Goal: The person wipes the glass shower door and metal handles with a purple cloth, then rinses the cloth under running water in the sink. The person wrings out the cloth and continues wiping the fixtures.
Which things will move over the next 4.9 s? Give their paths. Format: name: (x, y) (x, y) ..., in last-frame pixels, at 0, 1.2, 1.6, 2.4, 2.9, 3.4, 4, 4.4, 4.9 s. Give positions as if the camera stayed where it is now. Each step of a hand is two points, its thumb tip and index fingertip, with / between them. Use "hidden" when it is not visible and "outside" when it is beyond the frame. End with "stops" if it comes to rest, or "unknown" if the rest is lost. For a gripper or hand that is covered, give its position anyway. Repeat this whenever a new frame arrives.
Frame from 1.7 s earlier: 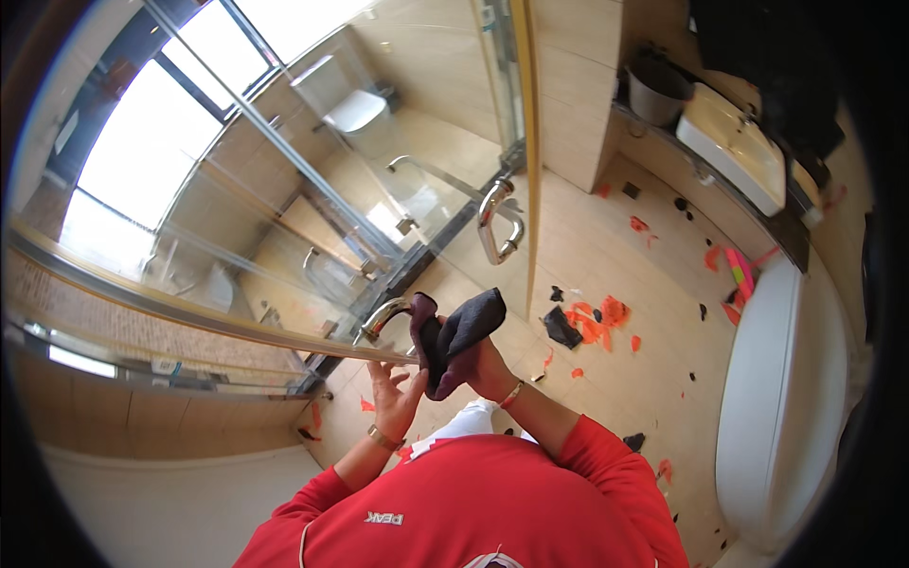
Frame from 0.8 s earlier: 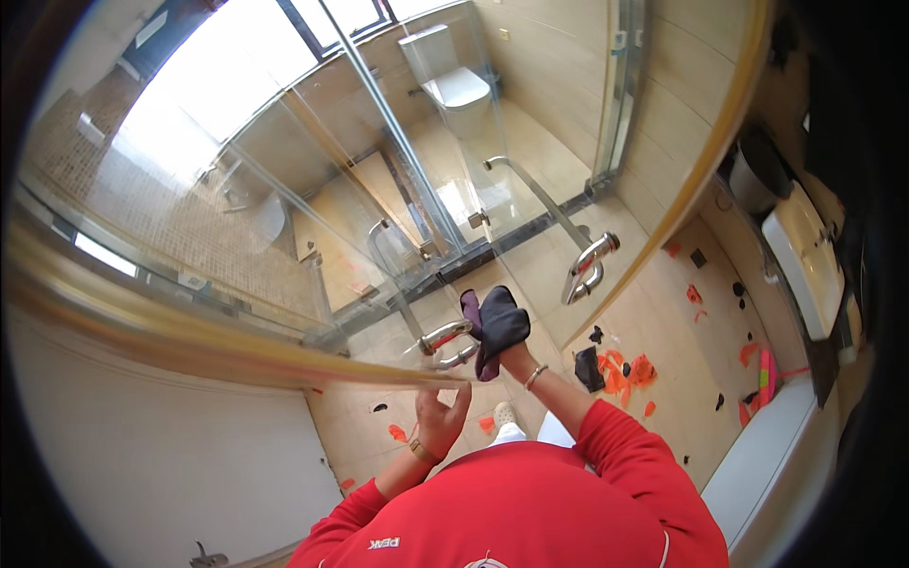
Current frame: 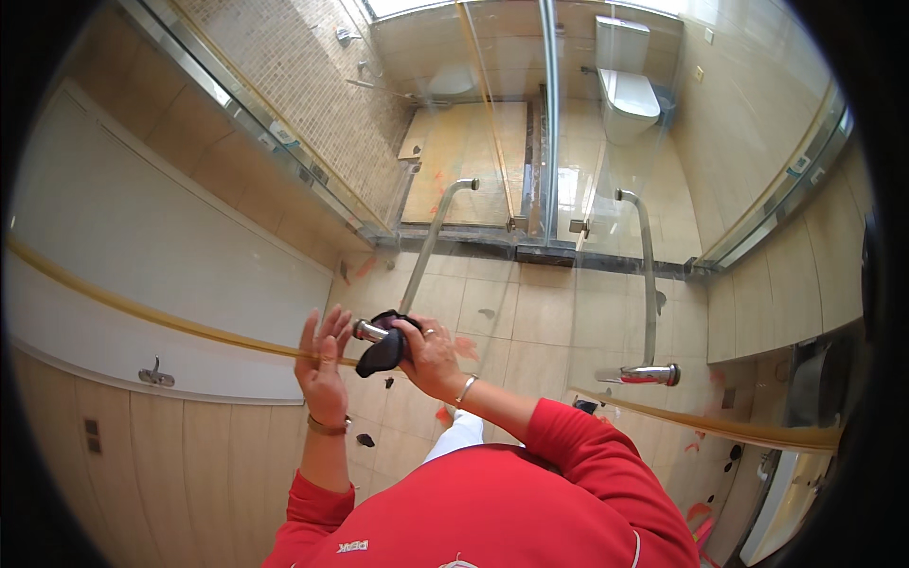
purple and black cloth: (384, 345) (229, 250) (163, 221) (303, 101) (206, 230) (396, 38) (473, 20) (324, 185) (435, 153)
glass shower door with chrome handle and two gold edges: (384, 241) (267, 175) (280, 165) (301, 180) (317, 155) (325, 152) (337, 150) (325, 163) (318, 181)
left hand: (326, 339)/(316, 309) (251, 262)/(248, 250) (269, 265)/(265, 262) (276, 268)/(265, 264) (299, 261)/(271, 266) (299, 265)/(254, 268) (295, 273)/(252, 273) (295, 267)/(251, 271) (294, 264)/(251, 269)
right hand: (399, 356)/(399, 321) (255, 257)/(225, 248) (187, 214)/(158, 216) (307, 108)/(309, 87) (231, 232)/(200, 233) (372, 66)/(406, 46) (467, 35)/(485, 21) (329, 197)/(321, 178) (431, 164)/(444, 137)

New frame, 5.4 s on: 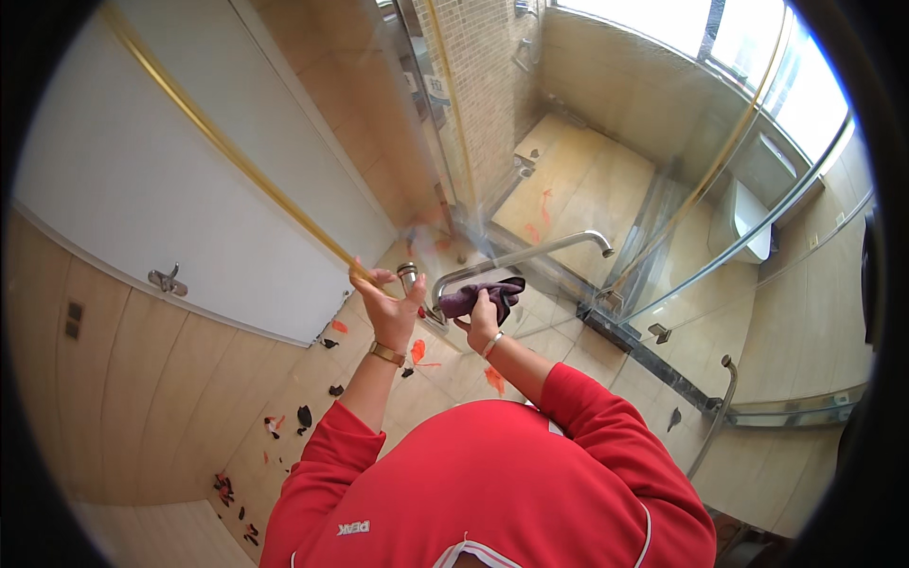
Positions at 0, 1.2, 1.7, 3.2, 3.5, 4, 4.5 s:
purple and black cloth: (480, 298) (431, 359) (414, 349) (544, 301) (614, 248) (622, 260) (669, 211)
glass shower door with chrome handle and two gold edges: (476, 206) (423, 232) (447, 230) (498, 223) (510, 213) (514, 194) (512, 195)
left hand: (420, 279)/(360, 258) (381, 327)/(386, 318) (368, 316)/(390, 302) (455, 347)/(445, 345) (453, 344)/(445, 343) (434, 339)/(428, 340) (428, 342)/(422, 341)
right hand: (480, 288)/(466, 291) (427, 348)/(422, 348) (408, 361)/(416, 340) (547, 289)/(546, 287) (580, 249)/(593, 243) (622, 259)/(626, 258) (662, 229)/(679, 211)

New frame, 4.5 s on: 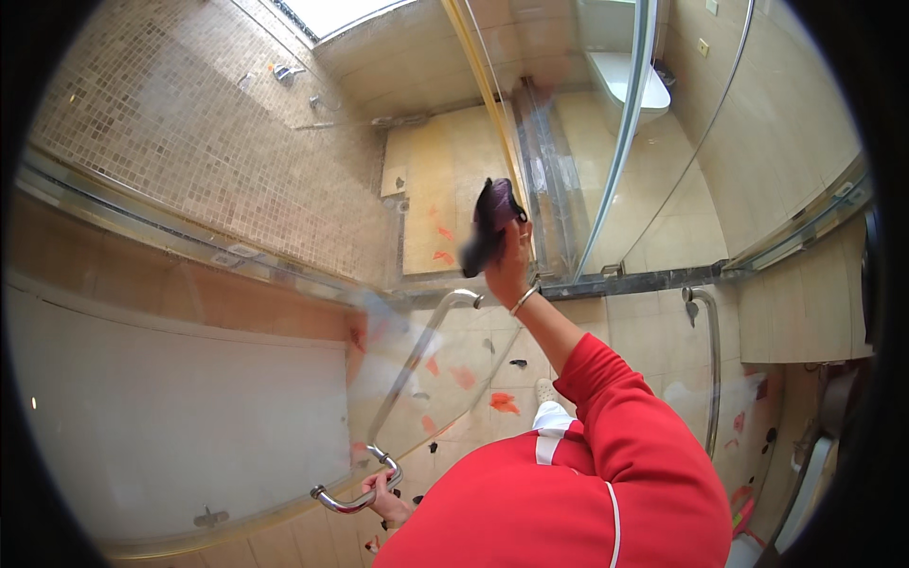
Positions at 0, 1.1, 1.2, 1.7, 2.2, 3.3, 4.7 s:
purple and black cloth: (491, 220) outside outside (526, 126) hidden hidden outside
left hand: (382, 475)/(377, 477) (542, 308)/(527, 259) (562, 278)/(539, 220) (578, 202)/(547, 137) unknown
right hand: (500, 242)/(500, 213) (587, 22)/outside (562, 22)/outside (577, 131)/(543, 111) unknown

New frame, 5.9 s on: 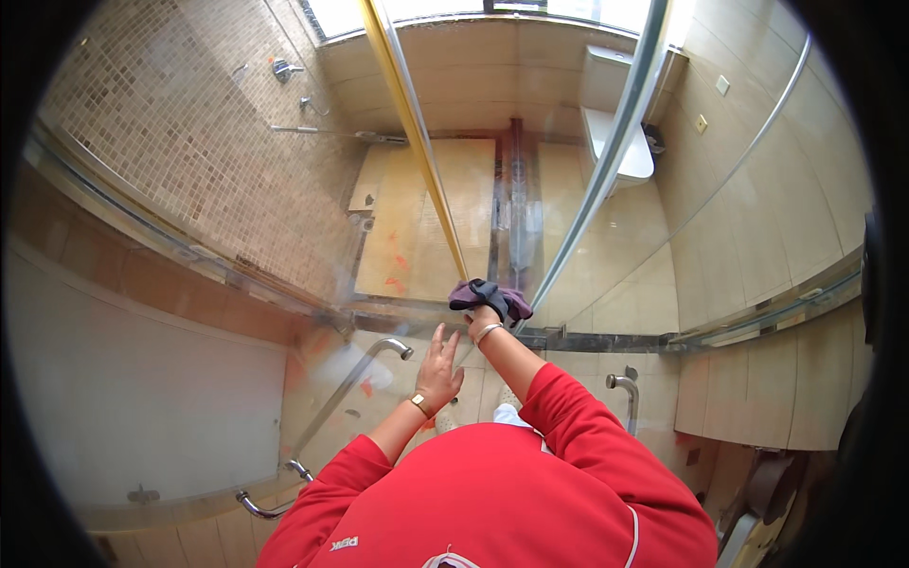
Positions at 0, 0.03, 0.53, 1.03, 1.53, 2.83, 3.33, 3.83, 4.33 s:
purple and black cloth: (489, 298) (486, 298) (509, 270) (617, 274) (585, 311) (587, 284) (488, 313) (549, 271) (438, 342)
left hand: (461, 368)/(456, 333) (458, 369)/(453, 334) (435, 366)/(430, 340) (441, 383)/(438, 359) (443, 391)/(442, 367) (442, 407)/(441, 384) (438, 413)/(435, 391) (401, 402)/(387, 377) (400, 427)/(388, 406)
right hand: (488, 290)/(483, 290) (484, 291)/(477, 290) (511, 264)/(508, 257) (620, 261)/(613, 250) (583, 297)/(576, 297) (583, 285)/(585, 279) (484, 305)/(481, 299) (586, 267)/(560, 252) (431, 344)/(436, 340)

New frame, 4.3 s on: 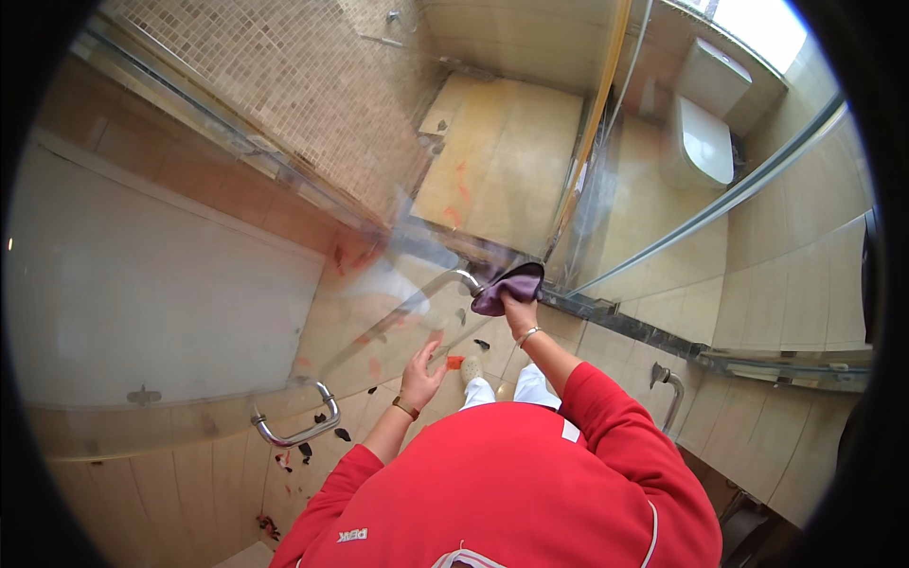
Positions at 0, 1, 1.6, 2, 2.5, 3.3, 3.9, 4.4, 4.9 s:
purple and black cloth: (507, 287) (541, 255) (488, 301) (353, 377) (380, 372) (373, 430) (541, 541) (490, 552) (571, 555)
glass shower door with chrome handle and two gold edges: (355, 270) (355, 270) (355, 270) (359, 274) (352, 300) (363, 282) stops
left hand: (444, 367)/(437, 342) (409, 399)/(409, 383) (394, 410)/(394, 396) (342, 426)/(342, 414) (328, 435)/(323, 419) (330, 431)/(329, 413) (342, 432)/(331, 408) (469, 559)/(485, 539) (563, 562)/(570, 557)
right hand: (500, 287)/(505, 283) (512, 263)/(520, 258) (471, 297)/(477, 298) (352, 369)/(358, 363) (362, 372)/(365, 364) (380, 428)/(379, 421) (548, 548)/(561, 538) (490, 563)/(493, 550) outside

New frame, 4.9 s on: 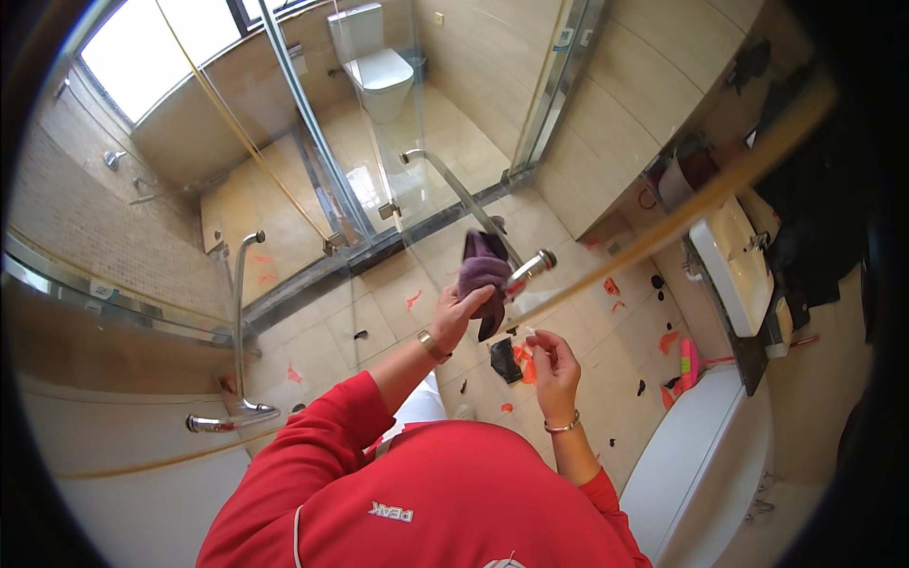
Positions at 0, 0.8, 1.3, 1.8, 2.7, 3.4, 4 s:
purple and black cloth: (484, 278) (478, 271) (422, 190) (454, 213) (426, 151) (550, 174) (432, 160)
glass door with chrome handle and one gold edge: (497, 185) (506, 199) (506, 204) (504, 203) (508, 206) (512, 205) (519, 207)
left hand: (488, 289)/(493, 284) (497, 259)/(496, 258) (447, 187)/(445, 184) (451, 211)/(455, 199) (439, 165)/(426, 153) (536, 199)/(532, 161) (427, 149)/(414, 145)
right hand: (538, 348)/(537, 335) (534, 308)/(549, 299) (505, 286)/(508, 299) (506, 290)/(511, 303) (509, 288)/(510, 299) stops

